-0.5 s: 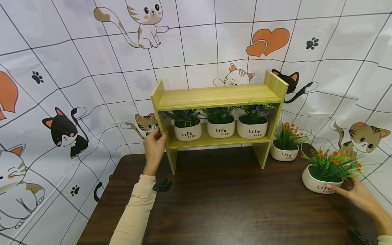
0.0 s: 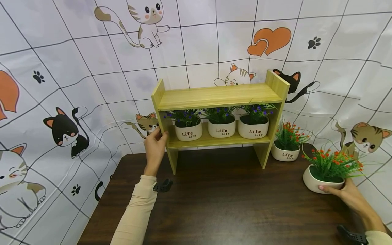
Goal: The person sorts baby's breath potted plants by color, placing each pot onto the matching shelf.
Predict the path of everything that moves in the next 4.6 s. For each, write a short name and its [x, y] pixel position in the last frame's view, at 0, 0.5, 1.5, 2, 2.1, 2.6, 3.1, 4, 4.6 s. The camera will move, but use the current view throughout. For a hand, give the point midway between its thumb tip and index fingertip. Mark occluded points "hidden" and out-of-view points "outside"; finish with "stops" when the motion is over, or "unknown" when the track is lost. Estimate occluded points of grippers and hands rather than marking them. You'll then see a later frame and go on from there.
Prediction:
white pot with orange flowers: [329, 174] [327, 174] [327, 173] [328, 172] [328, 171] [326, 162] [323, 154] [312, 140] [291, 129]

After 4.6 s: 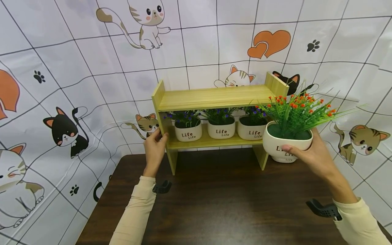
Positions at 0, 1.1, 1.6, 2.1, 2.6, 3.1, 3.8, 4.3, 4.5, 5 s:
white pot with orange flowers: [290, 130] [247, 108] [233, 97] [219, 87] [208, 81] [202, 77] [198, 79] stops
right hand: [286, 133] [246, 113] [233, 99] [222, 89] [211, 83] [204, 79] [201, 82] [203, 79] [204, 77] [214, 76]

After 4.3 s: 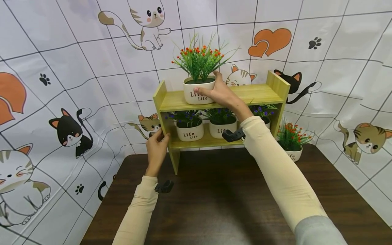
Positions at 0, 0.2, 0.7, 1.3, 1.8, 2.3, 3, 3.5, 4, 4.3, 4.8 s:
right hand: [204, 79] [205, 77] [215, 75] [231, 81] [252, 86] [272, 97] [297, 127] [298, 144] [297, 148] [295, 146] [290, 145]

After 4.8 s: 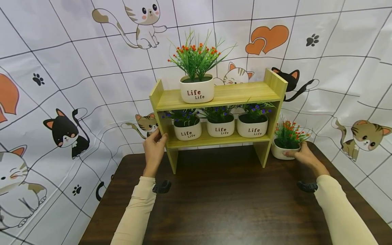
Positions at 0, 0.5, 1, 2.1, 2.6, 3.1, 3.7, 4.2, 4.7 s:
white pot with orange flowers: [287, 144] [286, 146] [285, 148] [285, 149] [286, 147] [287, 145] [296, 140] [301, 136] [305, 135]
right hand: [288, 143] [289, 149] [288, 151] [286, 148] [287, 147] [288, 143] [293, 139] [291, 139] [290, 135]

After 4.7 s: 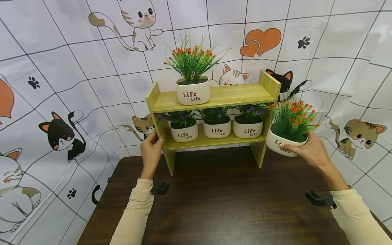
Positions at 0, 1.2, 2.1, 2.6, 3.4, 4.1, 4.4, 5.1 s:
white pot with orange flowers: [289, 133] [277, 119] [262, 81] [253, 68] [239, 70] [238, 73] stops
right hand: [285, 135] [271, 127] [256, 89] [250, 74] [242, 73] [242, 76] stops

